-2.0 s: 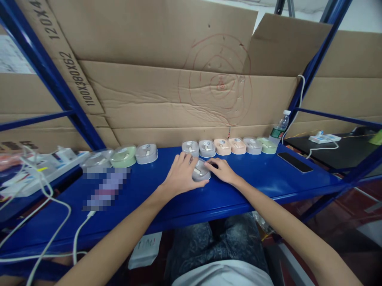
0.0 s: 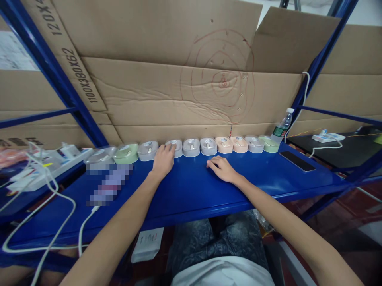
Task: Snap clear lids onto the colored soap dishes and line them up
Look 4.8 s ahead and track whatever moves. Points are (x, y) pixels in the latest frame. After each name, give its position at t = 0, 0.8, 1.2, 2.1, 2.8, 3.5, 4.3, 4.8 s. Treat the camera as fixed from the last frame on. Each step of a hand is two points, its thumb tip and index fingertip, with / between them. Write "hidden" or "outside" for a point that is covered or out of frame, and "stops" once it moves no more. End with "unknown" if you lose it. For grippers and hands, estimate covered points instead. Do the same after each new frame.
grey soap dish base: (148, 153) (148, 152) (154, 153) (205, 173) (205, 173) (205, 174) (205, 173) (206, 176)
clear plastic lid: (147, 147) (147, 146) (154, 148) (205, 167) (216, 153) (227, 161) (235, 160) (235, 160)
grey soap dish insert: (147, 149) (147, 148) (154, 150) (205, 170) (205, 169) (204, 170) (205, 168) (206, 163)
left hand: (172, 154)/(176, 145) (164, 151)/(160, 142) (164, 153)/(156, 150) (209, 181)/(211, 168) (206, 185)/(198, 145) (203, 184)/(204, 158) (205, 185)/(202, 154) (203, 185)/(200, 151)
right hand: (206, 161)/(207, 170) (206, 161)/(206, 170) (206, 162)/(207, 170) (202, 181)/(201, 157) (211, 160)/(213, 151) (218, 170)/(217, 152) (203, 175)/(203, 160) (207, 164)/(208, 158)

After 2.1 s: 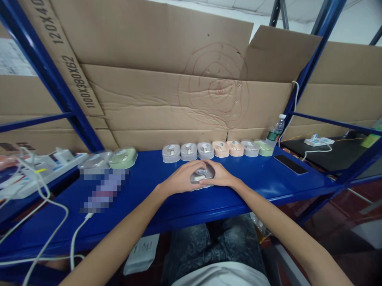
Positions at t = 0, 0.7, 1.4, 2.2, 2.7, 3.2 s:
clear plastic lid: (202, 171) (213, 157) (224, 165) (231, 164) stops
left hand: (206, 185)/(207, 172) (203, 189)/(195, 150) (200, 188)/(201, 162) (202, 190)/(198, 158) (200, 190)/(197, 156) (197, 190)/(196, 155)
right hand: (199, 185)/(198, 161) (208, 164)/(210, 156) (215, 174)/(214, 156) (200, 179)/(200, 165) (204, 168)/(205, 162) (203, 169)/(203, 163)

